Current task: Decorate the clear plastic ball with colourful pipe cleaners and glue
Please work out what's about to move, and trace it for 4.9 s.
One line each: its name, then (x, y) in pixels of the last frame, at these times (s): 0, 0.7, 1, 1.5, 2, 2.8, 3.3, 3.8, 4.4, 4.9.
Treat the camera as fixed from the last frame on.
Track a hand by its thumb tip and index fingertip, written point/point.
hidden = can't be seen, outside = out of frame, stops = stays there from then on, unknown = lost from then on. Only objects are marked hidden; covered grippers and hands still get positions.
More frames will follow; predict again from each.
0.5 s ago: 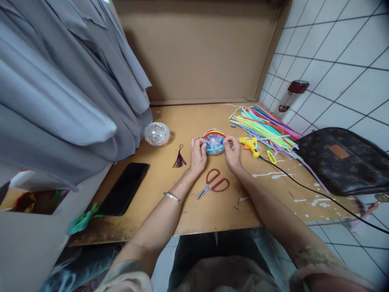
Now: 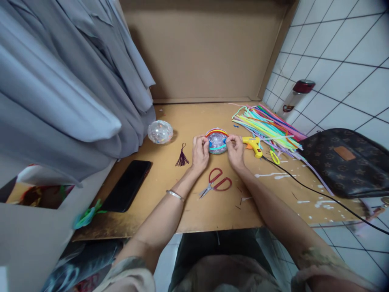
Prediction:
left hand: (207, 141)/(208, 142) (211, 143)/(212, 141) (212, 143)/(214, 141) (213, 143)/(211, 142) stops

